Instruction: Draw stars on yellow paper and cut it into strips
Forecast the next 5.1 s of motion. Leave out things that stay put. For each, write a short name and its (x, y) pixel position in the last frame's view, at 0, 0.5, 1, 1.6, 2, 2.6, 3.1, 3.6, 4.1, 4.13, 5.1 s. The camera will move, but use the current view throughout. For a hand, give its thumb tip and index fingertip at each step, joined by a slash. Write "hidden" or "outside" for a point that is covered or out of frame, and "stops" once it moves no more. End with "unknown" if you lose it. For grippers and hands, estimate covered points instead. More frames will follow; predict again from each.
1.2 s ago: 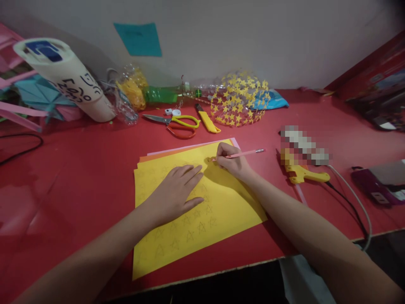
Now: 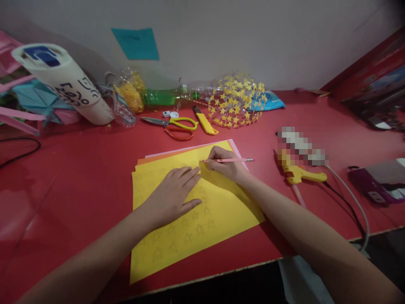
pink pencil: (228, 160) (232, 160) (232, 162) (232, 164) (241, 152) (234, 162) (233, 163) (233, 162) (235, 161) (234, 161) (231, 165)
right hand: (209, 162)/(213, 163) (214, 161)/(218, 161) (213, 162)/(219, 163) (211, 166)/(216, 166) (214, 153)/(219, 156) (209, 167)/(215, 168) (208, 169)/(214, 169) (210, 164)/(215, 166) (213, 165)/(219, 166) (213, 166)/(219, 166) (207, 168)/(214, 169)

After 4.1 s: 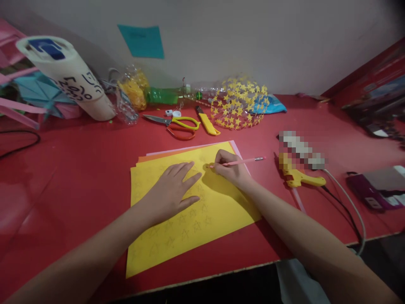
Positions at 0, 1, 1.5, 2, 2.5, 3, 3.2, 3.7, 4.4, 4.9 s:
pink pencil: (235, 162) (232, 166) (233, 166) (237, 166) (235, 168) (233, 171) (236, 160) (237, 168) stops
right hand: (214, 166)/(220, 167) (208, 168)/(215, 169) (212, 167)/(218, 169) (217, 166)/(221, 166) (214, 169)/(219, 169) (211, 172)/(216, 173) (213, 160)/(217, 164) (212, 173)/(214, 172) stops

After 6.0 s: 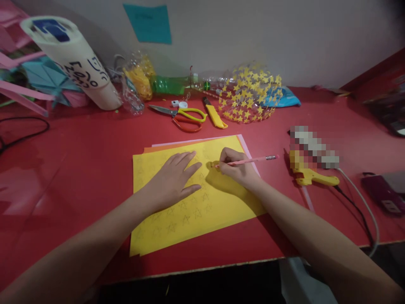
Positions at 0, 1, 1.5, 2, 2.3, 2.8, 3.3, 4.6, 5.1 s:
pink pencil: (246, 161) (244, 165) (248, 163) (245, 167) (244, 169) (252, 151) (245, 168) (243, 167) (247, 166)
right hand: (219, 165)/(225, 166) (217, 164)/(223, 167) (219, 163)/(227, 165) (218, 168)/(224, 169) (217, 170)/(223, 171) (226, 146)/(229, 154) (216, 172)/(220, 172) (216, 167)/(222, 169) (221, 171)/(225, 171)

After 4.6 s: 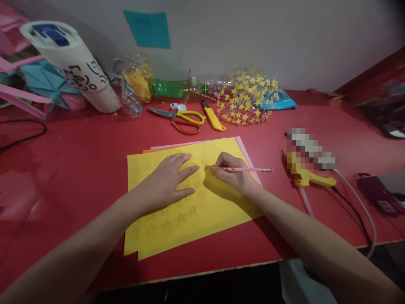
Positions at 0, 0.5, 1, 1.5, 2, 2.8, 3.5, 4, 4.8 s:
pink pencil: (242, 169) (245, 168) (245, 169) (238, 174) (243, 171) (243, 175) (240, 172) (240, 172) (249, 164)
right hand: (215, 169)/(220, 171) (220, 173)/(223, 173) (219, 174)/(224, 174) (211, 174)/(217, 175) (215, 171)/(222, 172) (216, 175)/(221, 176) (213, 175)/(219, 176) (213, 174)/(219, 174) (221, 156)/(223, 160)

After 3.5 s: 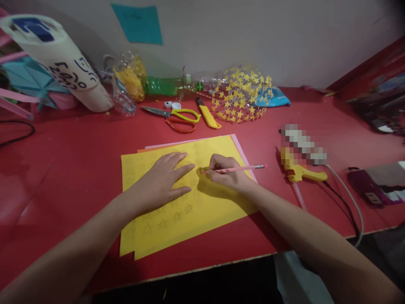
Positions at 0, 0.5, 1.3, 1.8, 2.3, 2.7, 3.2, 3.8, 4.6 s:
pink pencil: (235, 169) (236, 169) (244, 161) (244, 163) (245, 166) (240, 167) (239, 172) stops
yellow paper sheet with drawn stars: (180, 187) (180, 187) (180, 182) (181, 182) (180, 179) (180, 178) (180, 179) (180, 175) (180, 176)
left hand: (190, 187)/(193, 167) (190, 187)/(193, 167) (193, 192)/(195, 166) (193, 188)/(195, 169) (191, 185)/(194, 167) (189, 183)/(194, 166) (190, 200)/(197, 199) (190, 210)/(211, 191) (197, 210)/(213, 191)
right hand: (209, 173)/(214, 174) (209, 172)/(214, 172) (216, 154)/(218, 158) (217, 162)/(220, 161) (216, 166)/(218, 165) (214, 169)/(216, 166) (212, 176)/(214, 176) (209, 175)/(215, 177) (210, 172)/(217, 175)

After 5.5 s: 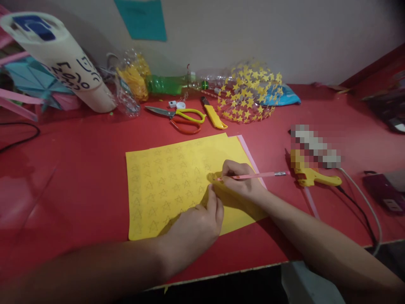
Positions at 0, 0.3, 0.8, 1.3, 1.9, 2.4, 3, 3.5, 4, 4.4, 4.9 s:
pink pencil: (252, 176) (253, 176) (247, 179) (249, 181) (254, 180) (251, 185) (250, 180) (249, 181) (258, 167) (253, 174) (251, 180)
left hand: (202, 215)/(220, 196) (203, 216)/(220, 197) (205, 216)/(220, 195) (206, 216)/(220, 196) (206, 215)/(218, 196) (206, 214)/(220, 195) (206, 215)/(220, 196) (204, 216)/(220, 196) (193, 212)/(215, 191) (192, 206)/(200, 199) (190, 189)/(201, 185)
right hand: (221, 178)/(229, 181) (221, 177)/(229, 181) (216, 179)/(221, 182) (216, 177)/(223, 182) (223, 177)/(228, 180) (219, 183)/(224, 186) (218, 181)/(224, 184) (218, 181)/(224, 185) (227, 164)/(230, 167) (222, 182)/(225, 180) (220, 184)/(225, 185)

